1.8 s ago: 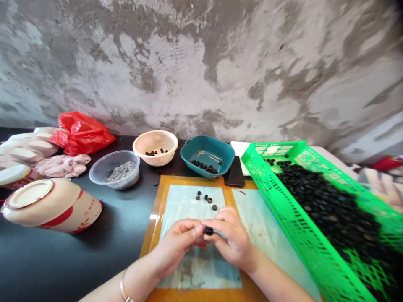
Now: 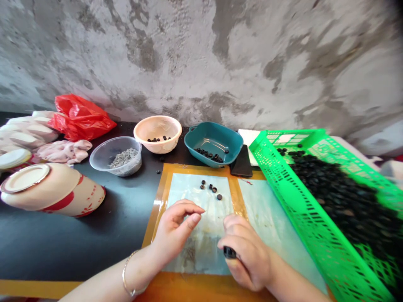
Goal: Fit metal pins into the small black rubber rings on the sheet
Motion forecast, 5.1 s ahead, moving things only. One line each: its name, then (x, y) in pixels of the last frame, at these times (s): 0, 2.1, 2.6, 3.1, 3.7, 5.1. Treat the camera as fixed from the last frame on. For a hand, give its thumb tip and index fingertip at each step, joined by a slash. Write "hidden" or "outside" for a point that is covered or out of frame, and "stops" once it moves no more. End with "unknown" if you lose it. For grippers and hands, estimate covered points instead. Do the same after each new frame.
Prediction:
teal plastic basin: (213, 143) (213, 143) (213, 143) (213, 143) (213, 143) (219, 150)
bunch of black rubber rings: (209, 155) (209, 155) (209, 155) (209, 155) (203, 152) (205, 168)
right hand: (228, 260)/(218, 253) (239, 192)/(228, 194) (221, 197)/(216, 200) (219, 147)/(216, 150) (202, 149)/(203, 146) (199, 167)/(200, 166)

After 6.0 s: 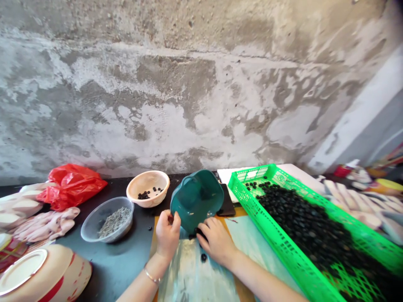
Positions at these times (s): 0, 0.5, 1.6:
teal plastic basin: (197, 200) (189, 189) (193, 188)
bunch of black rubber rings: (201, 232) (201, 236) (205, 240)
left hand: (177, 213)/(175, 218) (177, 199)/(176, 206) (196, 249)/(205, 233)
right hand: (199, 234)/(199, 231) (202, 242)/(199, 233) (209, 233)/(206, 230)

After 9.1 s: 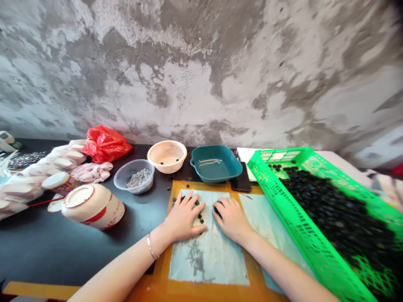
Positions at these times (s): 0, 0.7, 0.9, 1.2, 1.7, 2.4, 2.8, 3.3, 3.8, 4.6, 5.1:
bunch of metal pins: hidden hidden hidden hidden (140, 177) (139, 170) (162, 188) (202, 244) (201, 250) stops
left hand: (205, 226)/(205, 205) (194, 200)/(195, 196) (180, 191)/(183, 188) (150, 171)/(148, 171) (151, 167)/(148, 168) (143, 171)/(143, 168) (166, 189)/(164, 185) (198, 245)/(206, 246) (198, 249)/(203, 244) (197, 261)/(197, 244) (182, 234)/(187, 231)
right hand: (215, 212)/(213, 207) (196, 218)/(197, 213) (195, 217)/(195, 211) (207, 219)/(204, 217) (214, 218)/(211, 218) (214, 217)/(211, 219) (216, 216)/(212, 217) (215, 217)/(212, 217) (214, 219)/(211, 218) (207, 264)/(210, 252) (214, 242)/(202, 235)

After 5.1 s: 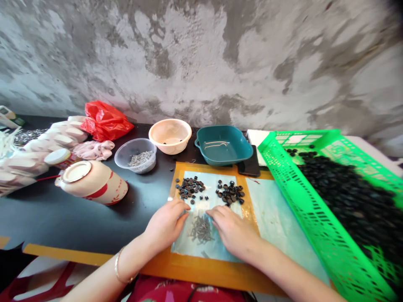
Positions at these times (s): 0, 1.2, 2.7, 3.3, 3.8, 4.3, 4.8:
small black disc: hidden hidden (189, 201) (204, 199) (208, 199) (208, 204) (210, 208)
metal pin: hidden hidden hidden (209, 199) (214, 196) (211, 205) (211, 208)
left hand: (185, 214)/(190, 212) (201, 198)/(202, 199) (188, 204)/(193, 201) (206, 203)/(205, 197) (211, 204)/(207, 196) (209, 208)/(209, 203) (211, 212)/(210, 209)
right hand: (217, 223)/(206, 216) (202, 212)/(201, 214) (197, 216)/(197, 220) (210, 199)/(209, 195) (215, 198)/(213, 195) (211, 207)/(212, 199) (212, 207)/(213, 200)

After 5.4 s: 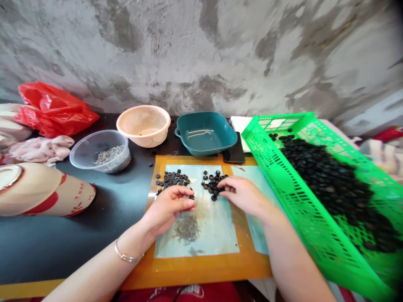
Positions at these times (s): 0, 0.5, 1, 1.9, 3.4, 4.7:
small black disc: (191, 197) (192, 198) (192, 196) (194, 201) (196, 209) (194, 212)
black rubber ring: hidden (215, 191) (207, 196) (199, 201) (199, 210) (196, 214)
left hand: (195, 202)/(191, 194) (196, 200)/(193, 194) (195, 201)/(191, 194) (196, 205)/(193, 199) (198, 206)/(197, 208) (192, 209)/(192, 215)
right hand: (222, 192)/(218, 189) (217, 195)/(213, 192) (209, 201)/(208, 193) (200, 207)/(201, 197) (196, 216)/(201, 207) (194, 220)/(188, 207)

